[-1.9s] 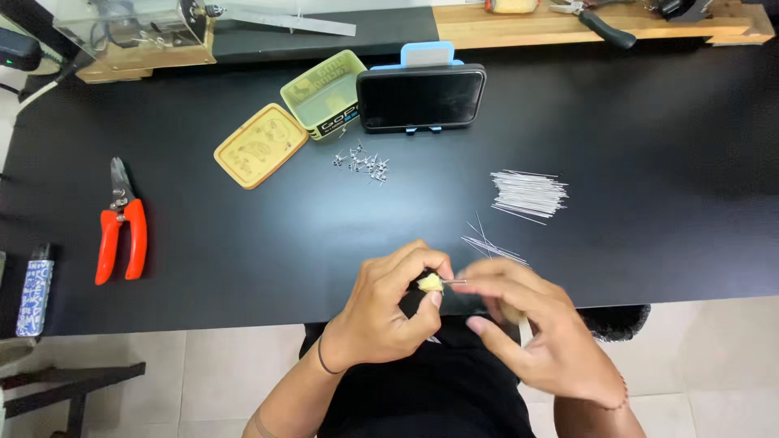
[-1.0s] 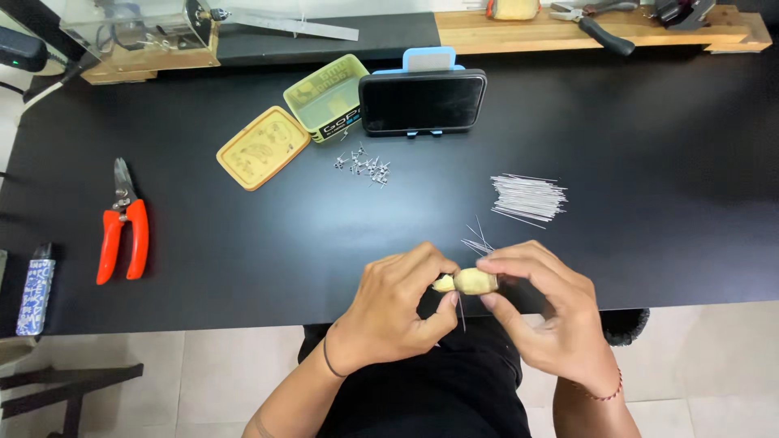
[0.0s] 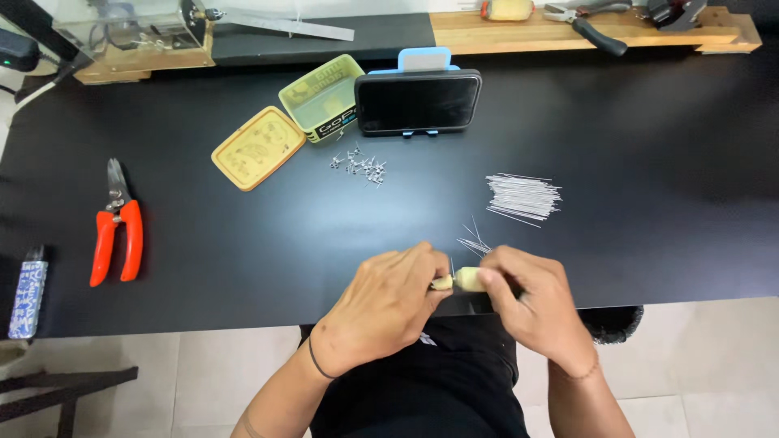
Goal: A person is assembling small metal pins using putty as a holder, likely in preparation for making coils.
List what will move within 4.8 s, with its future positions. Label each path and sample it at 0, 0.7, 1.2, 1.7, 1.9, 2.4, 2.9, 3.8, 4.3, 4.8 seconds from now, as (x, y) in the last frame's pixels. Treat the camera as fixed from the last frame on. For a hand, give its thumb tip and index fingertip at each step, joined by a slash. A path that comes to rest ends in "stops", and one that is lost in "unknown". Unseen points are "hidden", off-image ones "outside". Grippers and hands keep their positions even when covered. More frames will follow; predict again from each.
black-handled coiling rod with yellow putty collar: (442, 283) (437, 277) (370, 224) (392, 244) (419, 293) (442, 331) (433, 294) (439, 285) (450, 285) (438, 274)
yellow barrel-shaped winding cap: (472, 280) (471, 271) (497, 279) (527, 288) (541, 292) hidden hidden (473, 285) (476, 279) (465, 267)
thin metal wire: hidden hidden hidden hidden (474, 276) (456, 334) (451, 299) (452, 273) (452, 260) (449, 261)
left hand: (446, 284)/(438, 279) (435, 277)/(428, 273) (358, 234)/(359, 227) (392, 255)/(390, 240) (425, 300)/(422, 279) (441, 338)/(447, 325) (440, 305)/(449, 291) (448, 295)/(450, 279) (438, 284)/(468, 268) (427, 275)/(453, 255)
right hand: (475, 276)/(475, 272) (471, 270)/(467, 270) (500, 245)/(485, 242) (495, 244)/(497, 243) (503, 270)/(490, 263) (485, 303)/(468, 321) (468, 317)/(459, 308) (489, 290)/(484, 272) (496, 263)/(484, 299) (486, 258)/(460, 248)

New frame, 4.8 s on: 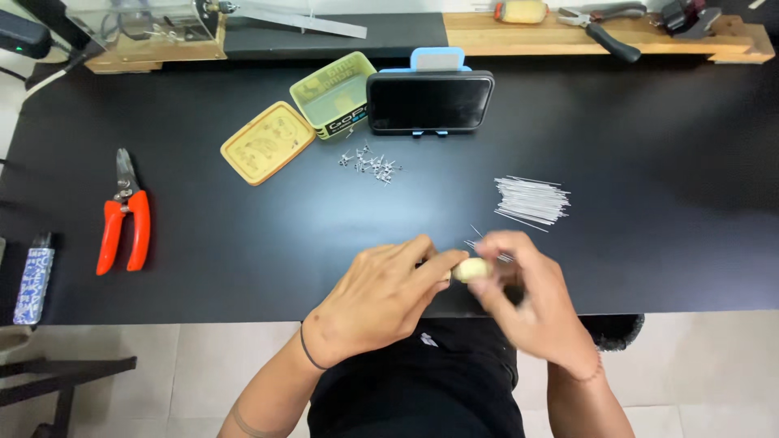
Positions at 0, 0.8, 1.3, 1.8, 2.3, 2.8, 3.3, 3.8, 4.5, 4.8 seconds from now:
black-handled coiling rod with yellow putty collar: (446, 276) (441, 274) (364, 213) (426, 303) (435, 327) (436, 325) (424, 286) (439, 284) (447, 287) (453, 283)
yellow barrel-shaped winding cap: (472, 270) (470, 270) (506, 284) (545, 298) (528, 295) (510, 291) (491, 288) (469, 283) (477, 285) (479, 280)
thin metal wire: hidden hidden hidden (478, 272) (451, 321) (454, 320) (451, 292) (455, 300) (460, 309) (458, 301)
left hand: (434, 277)/(462, 258) (433, 267)/(426, 276) (350, 219)/(349, 223) (435, 312)/(435, 289) (438, 333)/(441, 321) (442, 334)/(444, 321) (430, 293)/(438, 283) (446, 295)/(450, 282) (443, 291)/(460, 274) (440, 286)/(471, 271)
right hand: (494, 262)/(468, 251) (487, 248)/(517, 284) (496, 270)/(508, 247) (506, 275)/(497, 251) (478, 297)/(462, 309) (480, 298)/(461, 314) (480, 310)/(454, 288) (487, 291)/(483, 281) (480, 295)/(488, 280) (504, 266)/(500, 303)

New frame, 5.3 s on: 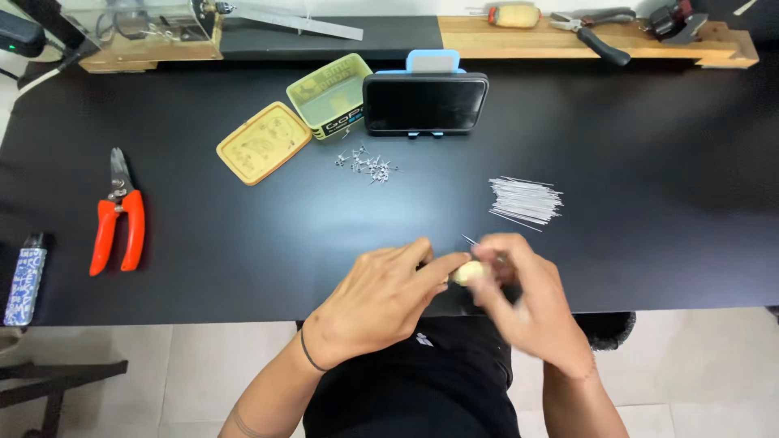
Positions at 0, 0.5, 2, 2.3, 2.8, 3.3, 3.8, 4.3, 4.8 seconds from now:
black-handled coiling rod with yellow putty collar: (443, 280) (435, 280) (435, 327) (430, 303) (431, 283) (438, 283) (445, 287) (439, 281) (439, 277)
yellow barrel-shaped winding cap: (470, 273) (468, 276) hidden hidden (488, 279) (468, 281) (473, 284) (469, 278) (470, 274)
thin metal wire: hidden hidden (457, 313) (452, 307) (451, 287) (453, 291) (455, 295) (450, 296) (452, 270)
left hand: (433, 282)/(464, 260) (435, 285)/(433, 277) (436, 332)/(441, 321) (439, 320)/(452, 304) (440, 294)/(441, 282) (446, 291)/(448, 279) (441, 289)/(462, 268) (441, 286)/(448, 275) (443, 278)/(439, 271)
right hand: (489, 263)/(469, 257) (474, 267)/(467, 278) (483, 289)/(461, 305) (482, 294)/(461, 303) (488, 295)/(498, 269) (485, 286)/(476, 282) (476, 295)/(484, 282) (471, 291)/(478, 278) (471, 275)/(474, 262)

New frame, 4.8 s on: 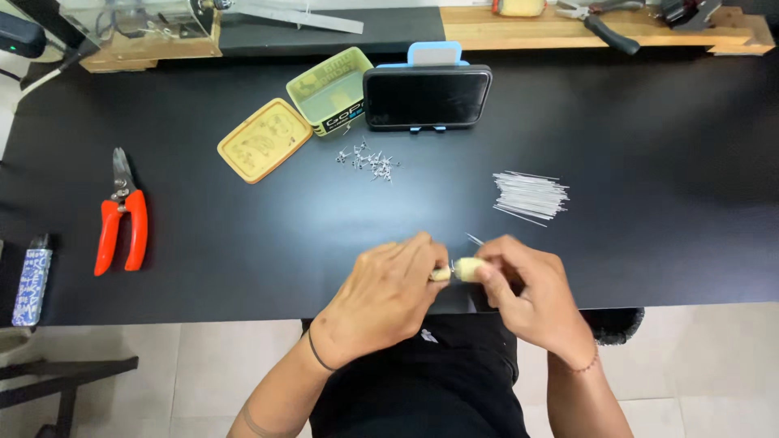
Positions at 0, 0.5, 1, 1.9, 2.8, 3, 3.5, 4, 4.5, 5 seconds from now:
black-handled coiling rod with yellow putty collar: (439, 274) (407, 233) (396, 244) (437, 301) (441, 280) (444, 281) (444, 277) (446, 275) (448, 275) (377, 214)
yellow barrel-shaped winding cap: (471, 270) (535, 267) (540, 277) hidden (471, 279) (478, 278) (475, 274) (478, 274) (480, 273) hidden
thin metal wire: hidden hidden hidden (453, 306) (453, 310) (454, 311) (457, 275) (460, 274) (462, 269) hidden
left hand: (443, 275)/(439, 268) (411, 253)/(413, 233) (403, 250)/(392, 231) (443, 315)/(461, 298) (445, 290)/(449, 275) (446, 290)/(448, 275) (448, 285)/(448, 272) (447, 282)/(456, 261) (448, 276)/(447, 270) (362, 226)/(371, 220)
right hand: (472, 271)/(476, 258) (508, 265)/(491, 239) (513, 256)/(506, 257) (482, 300)/(466, 307) (486, 283)/(481, 266) (477, 287)/(481, 265) (476, 280)/(478, 265) (482, 257)/(488, 283) (494, 255)/(511, 292) (511, 261)/(500, 250)

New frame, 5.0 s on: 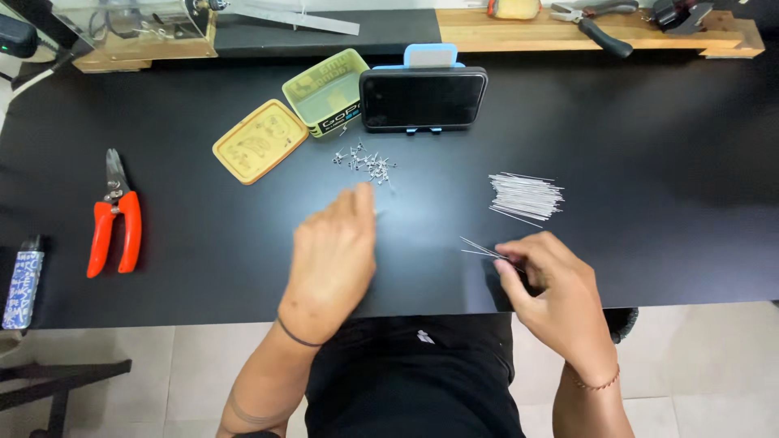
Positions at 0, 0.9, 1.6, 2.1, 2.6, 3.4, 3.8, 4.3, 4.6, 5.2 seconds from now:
black-handled coiling rod with yellow putty collar: (374, 215) (441, 323) (427, 276) (438, 277) (453, 287) (440, 271) (440, 270) (414, 243) (372, 208) (395, 257)
yellow barrel-shaped winding cap: hidden hidden (492, 287) (479, 273) (481, 286) (470, 267) (470, 268) (515, 255) (519, 262) (526, 276)
thin metal wire: hidden (457, 326) (451, 283) (458, 271) (464, 260) (452, 266) (453, 270) hidden hidden hidden
left hand: (359, 227)/(368, 222) (443, 327)/(445, 318) (431, 286)/(440, 275) (443, 289)/(452, 271) (450, 293)/(450, 272) (442, 278)/(443, 262) (443, 280)/(453, 259) (415, 260)/(418, 243) (353, 219)/(357, 219) (409, 267)/(396, 247)
right hand: (508, 262)/(497, 251) (486, 296)/(469, 310) (475, 305)/(454, 284) (487, 285)/(489, 255) (491, 266)/(500, 294) (474, 272)/(477, 255) (476, 275)/(474, 260) (503, 263)/(489, 240) (502, 266)/(496, 264) (502, 263)/(502, 266)

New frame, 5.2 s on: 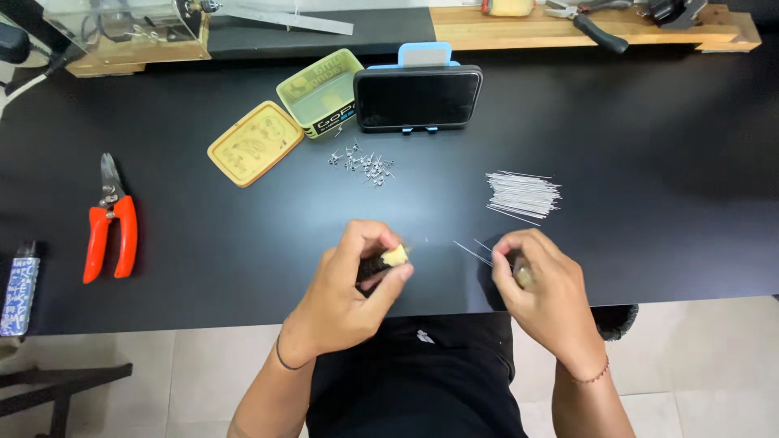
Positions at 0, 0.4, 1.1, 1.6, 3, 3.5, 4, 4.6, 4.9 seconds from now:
black-handled coiling rod with yellow putty collar: (391, 258) (441, 320) (428, 280) (434, 276) (446, 274) (447, 274) (437, 273) (428, 268) (348, 212)
yellow barrel-shaped winding cap: (523, 275) (524, 319) (507, 306) (489, 272) (474, 270) (473, 269) (473, 267) (474, 257) hidden
thin metal wire: (472, 252) (456, 321) (451, 279) hidden hidden (454, 264) (451, 267) (440, 261) hidden
left hand: (405, 267)/(392, 248) (445, 324)/(446, 314) (437, 293)/(448, 279) (444, 289)/(447, 272) (446, 281)/(450, 267) (448, 273)/(441, 274) (437, 286)/(434, 267) (429, 281)/(425, 259) (380, 232)/(340, 209)
right hand: (499, 262)/(500, 265) (483, 299)/(470, 306) (465, 310)/(455, 289) (491, 287)/(493, 259) (474, 258)/(475, 268) (486, 250)/(491, 286) (478, 277)/(474, 258) (479, 264)/(475, 249) (491, 276)/(492, 258)

